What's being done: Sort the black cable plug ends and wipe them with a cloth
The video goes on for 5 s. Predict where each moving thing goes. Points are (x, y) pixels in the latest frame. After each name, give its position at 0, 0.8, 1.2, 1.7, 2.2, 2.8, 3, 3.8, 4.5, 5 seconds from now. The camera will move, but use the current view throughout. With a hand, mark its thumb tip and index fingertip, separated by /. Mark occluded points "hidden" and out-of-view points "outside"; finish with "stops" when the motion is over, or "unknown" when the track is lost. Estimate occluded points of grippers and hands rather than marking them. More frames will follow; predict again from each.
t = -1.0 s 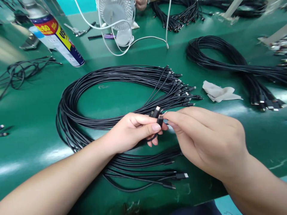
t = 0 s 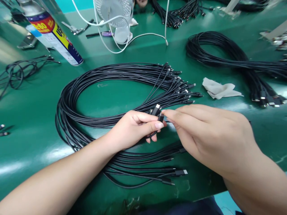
bunch of black cables: (155, 118) (155, 117) (157, 124) (158, 123) (159, 123) (153, 116) stops
slim black craft knife: hidden hidden (181, 118) (188, 119) (189, 121) (187, 108) hidden hidden hidden hidden
left hand: (170, 128)/(161, 133) (170, 126)/(162, 132) (175, 134)/(165, 140) (170, 133)/(169, 137) (172, 134)/(171, 136) (162, 123)/(164, 127) (162, 123)/(163, 128) (166, 125)/(164, 128) (166, 125)/(165, 128) (162, 121)/(166, 129)
right hand: (177, 118)/(166, 115) (182, 118)/(167, 113) (163, 119)/(163, 127) (170, 119)/(167, 125) (172, 122)/(169, 127) (180, 111)/(172, 111) (177, 117)/(164, 114) (176, 118)/(161, 110) (176, 119)/(162, 111) (177, 119)/(161, 113)

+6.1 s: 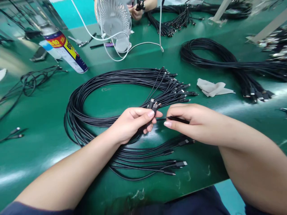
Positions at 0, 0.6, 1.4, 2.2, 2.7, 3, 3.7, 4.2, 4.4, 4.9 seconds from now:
slim black craft knife: (180, 120) (185, 113) hidden hidden hidden hidden hidden hidden hidden hidden
left hand: (158, 113)/(162, 117) (160, 115)/(162, 120) (165, 124)/(148, 123) (169, 124)/(150, 123) (170, 124)/(151, 122) (170, 124)/(151, 123) (167, 125)/(149, 122) (165, 123)/(149, 122) stops
right hand: (164, 121)/(177, 128) (167, 116)/(162, 116) (167, 114)/(161, 113) (168, 116)/(160, 111) (171, 116)/(161, 110) stops

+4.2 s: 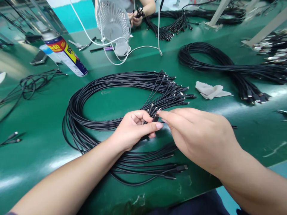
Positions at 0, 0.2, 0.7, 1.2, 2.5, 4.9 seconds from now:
bunch of black cables: (152, 116) (152, 116) (152, 117) (153, 121) (152, 120) (146, 113)
slim black craft knife: hidden hidden hidden (181, 123) (189, 117) (234, 113)
light grey cloth: (211, 91) (211, 91) (211, 91) (211, 91) (211, 91) (177, 88)
left hand: (165, 126)/(149, 126) (165, 126)/(149, 126) (163, 125)/(148, 125) (167, 133)/(151, 129) (159, 119)/(161, 130) (161, 119)/(154, 117)
right hand: (171, 119)/(160, 114) (170, 120)/(160, 113) (171, 120)/(159, 113) (160, 125)/(159, 124) (175, 124)/(193, 124) (184, 86)/(184, 92)

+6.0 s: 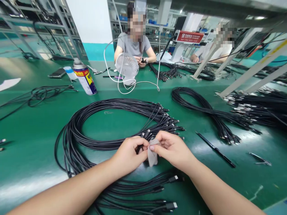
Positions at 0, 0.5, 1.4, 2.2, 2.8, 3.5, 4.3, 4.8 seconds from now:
bunch of black cables: (141, 145) (141, 145) (142, 145) (145, 148) (144, 148) (144, 148) (142, 145) (146, 139)
light grey cloth: (153, 153) (152, 151) (153, 149) (155, 154) (154, 151) (155, 150) (153, 144) (170, 126)
left hand: (150, 150)/(150, 153) (151, 152)/(148, 154) (152, 155)/(147, 156) (151, 154)/(147, 157) (153, 156)/(147, 156) (152, 154)/(146, 157) (149, 150)/(145, 154) (153, 147)/(142, 150)
right hand: (149, 146)/(156, 147) (148, 149)/(154, 142) (149, 150)/(153, 150) (152, 149)/(154, 159) (151, 150)/(154, 155) (151, 151)/(155, 149) (158, 139)/(161, 143) (176, 125)/(175, 132)

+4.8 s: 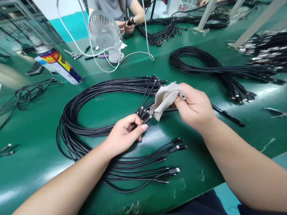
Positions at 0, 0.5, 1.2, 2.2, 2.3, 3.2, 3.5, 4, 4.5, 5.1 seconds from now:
bunch of black cables: (140, 119) (141, 119) (139, 124) (141, 125) (141, 124) (142, 124) (144, 124) (144, 123) stops
light grey cloth: (166, 99) (152, 114) (152, 126) (151, 133) (152, 130) (153, 127) (154, 128) (153, 126) (165, 109) (152, 118)
left hand: (149, 125)/(139, 130) (147, 125)/(140, 131) (142, 117)/(141, 126) (149, 124)/(143, 136) (150, 124)/(141, 136) (150, 123)/(144, 135) (150, 125)/(143, 135) (151, 124)/(144, 135) (147, 120)/(144, 133) (145, 120)/(143, 134)
right hand: (172, 96)/(172, 105) (153, 113)/(143, 112) (149, 126)/(148, 121) (146, 132)/(155, 128) (147, 126)/(151, 128) (150, 119)/(156, 122) (151, 116)/(156, 121) (154, 118)/(156, 120) (161, 98)/(167, 107) (149, 113)/(144, 117)

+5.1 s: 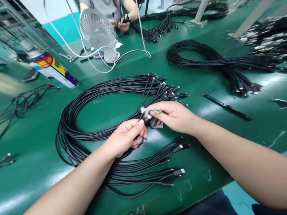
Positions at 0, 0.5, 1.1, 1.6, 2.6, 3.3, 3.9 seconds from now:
light grey cloth: (152, 117) (155, 115) (157, 118) (155, 123) (155, 125) (154, 123) (154, 121)
left hand: (145, 120)/(144, 135) (152, 127)/(146, 130) (156, 134)/(146, 131) (156, 130)/(150, 133) (156, 129)/(152, 135) (153, 128)/(151, 134) (151, 127)/(150, 134)
right hand: (149, 113)/(144, 116) (153, 110)/(149, 115) (156, 118)/(155, 126) (152, 129)/(149, 123) (150, 130)/(151, 128) (151, 118)/(155, 123) (152, 112)/(153, 119)

